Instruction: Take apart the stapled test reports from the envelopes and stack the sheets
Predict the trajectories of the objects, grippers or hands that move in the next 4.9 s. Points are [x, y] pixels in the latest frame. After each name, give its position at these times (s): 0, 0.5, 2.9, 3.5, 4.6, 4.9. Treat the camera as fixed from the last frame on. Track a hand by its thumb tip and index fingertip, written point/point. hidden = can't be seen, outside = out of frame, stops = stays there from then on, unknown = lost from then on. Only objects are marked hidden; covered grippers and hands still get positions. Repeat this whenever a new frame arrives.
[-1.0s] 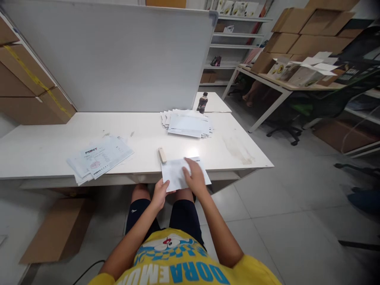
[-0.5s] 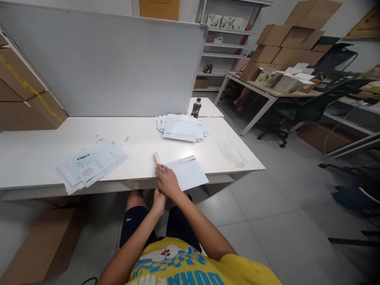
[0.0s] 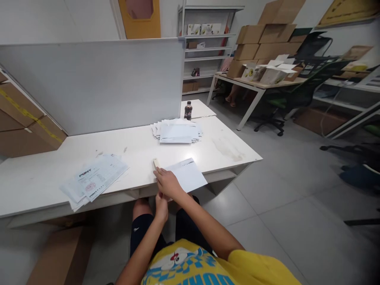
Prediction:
plain pale blue report sheets: [185, 176] [167, 185] [175, 136] stops
pale blue report with red stamp: [100, 179] [100, 179] [144, 243] [153, 239] [151, 197] [170, 196]
left hand: [170, 190]/[167, 185] [143, 196]/[147, 192] [135, 254]/[134, 235] [136, 247]/[137, 231] [137, 206]/[140, 206] [162, 206]/[165, 202]
right hand: [159, 180]/[155, 171] [180, 189]/[167, 181] unknown

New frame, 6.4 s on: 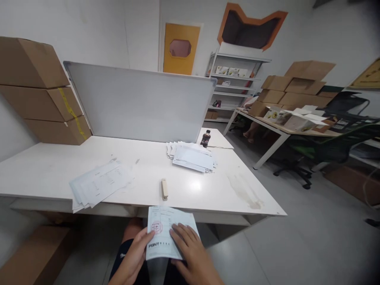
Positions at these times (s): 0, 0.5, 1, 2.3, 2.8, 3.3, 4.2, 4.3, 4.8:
pale blue report with red stamp: [171, 232] [212, 150] [189, 156] [193, 158] stops
white sheets with printed table: [103, 182] [105, 182] [115, 192] [151, 272] [149, 261] [171, 223] [190, 212] [188, 214] [167, 219]
left hand: [157, 229]/[162, 226] [110, 203]/[108, 189] [96, 215]/[103, 198] [102, 280]/[105, 257] [119, 250]/[123, 253] [148, 216]/[149, 219] [170, 210]/[166, 208] [170, 211]/[165, 210] [150, 219]/[149, 218]
right hand: [179, 256]/[169, 230] [214, 166]/[209, 155] [191, 169]/[192, 162] [181, 236]/[165, 235] [194, 242]/[171, 241] [189, 228]/[187, 218] [172, 204]/[163, 193] [172, 206]/[164, 195] [166, 217]/[162, 201]

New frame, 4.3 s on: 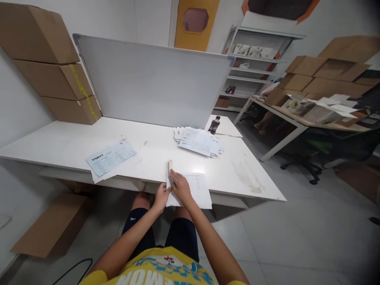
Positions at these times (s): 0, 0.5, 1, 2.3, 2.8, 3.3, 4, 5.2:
white sheets with printed table: [190, 190] [171, 192] [179, 178] [198, 142] stops
pale blue PONY table sheet: [112, 158] [112, 158] [112, 158] [152, 202] [156, 201] [166, 205] hidden hidden
PONY Testing Report cover and pages: hidden hidden hidden [110, 159] [110, 159] [113, 158] [152, 194] [181, 172]
left hand: [174, 186]/[170, 186] [157, 191]/[155, 191] [127, 180]/[128, 178] [126, 221]/[136, 212] [139, 223]/[149, 214] [110, 171]/[108, 167] [143, 225]/[150, 221] [156, 176]/[157, 174]
right hand: [176, 183]/[169, 173] [171, 190]/[167, 176] [196, 183]/[187, 172] [173, 209]/[164, 204] [151, 212]/[153, 201] [166, 213]/[172, 202] unknown

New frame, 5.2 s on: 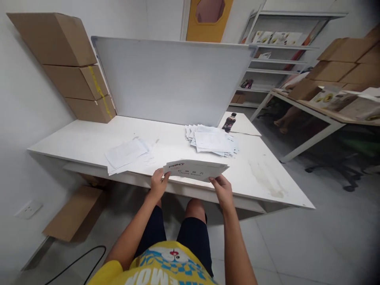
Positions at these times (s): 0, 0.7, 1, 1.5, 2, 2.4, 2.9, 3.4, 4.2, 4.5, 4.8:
PONY Testing Report cover and pages: [195, 170] [197, 174] [194, 173] [199, 193] [208, 185] [208, 183] [206, 181] [194, 190] [224, 126] [208, 139] [210, 140]
left hand: [169, 172]/[169, 171] [171, 172]/[171, 172] [170, 173]/[171, 174] [182, 190]/[179, 185] [189, 184]/[189, 185] [188, 184]/[189, 184] [183, 182]/[184, 187] [171, 183]/[170, 181] [139, 156]/[131, 148] [139, 157]/[136, 153] [140, 156]/[139, 156]
right hand: [210, 177]/[209, 176] [216, 180]/[216, 180] [212, 182]/[211, 181] [219, 199]/[218, 195] [191, 180]/[188, 167] [190, 178]/[181, 168] [185, 172]/[180, 171] [190, 182]/[183, 176] [227, 145]/[223, 138] [210, 149]/[207, 145] [211, 163]/[210, 156]

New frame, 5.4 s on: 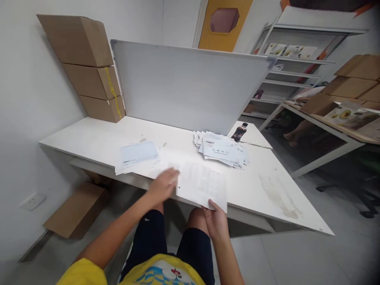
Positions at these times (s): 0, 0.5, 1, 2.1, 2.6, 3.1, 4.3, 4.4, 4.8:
white printed sheet: [202, 186] [204, 200] hidden hidden hidden hidden hidden hidden hidden
pale blue report with small PONY logo: [138, 154] [142, 150] [206, 197] [196, 174] [199, 176] [190, 199] [210, 199] [210, 201] [194, 205]
left hand: [172, 181]/[176, 175] [147, 162]/[148, 163] [198, 220]/[206, 214] [176, 172]/[174, 167] [177, 176]/[177, 172] [172, 195]/[173, 193] [189, 198]/[188, 197] [190, 198]/[189, 197] [171, 210]/[171, 205]
right hand: [209, 198]/[211, 190] [211, 216]/[214, 208] unknown

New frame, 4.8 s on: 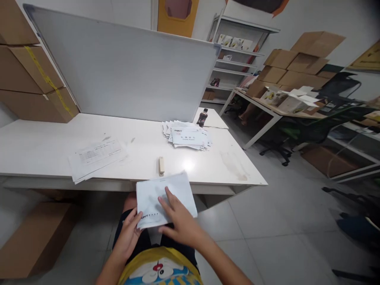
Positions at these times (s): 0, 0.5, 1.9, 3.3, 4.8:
pale blue report with small PONY logo: [166, 199] [170, 164] [189, 136] stops
white printed form sheets: [97, 155] [97, 155] [140, 192] [174, 192] [166, 192]
left hand: [144, 211]/[145, 205] [131, 178]/[133, 171] [152, 204]/[157, 198] [159, 189]/[160, 185] [152, 190]/[151, 187]
right hand: [161, 221]/[157, 197] [189, 168]/[180, 162] [164, 191]/[162, 187] [191, 191]/[190, 184] [168, 188]/[161, 176]

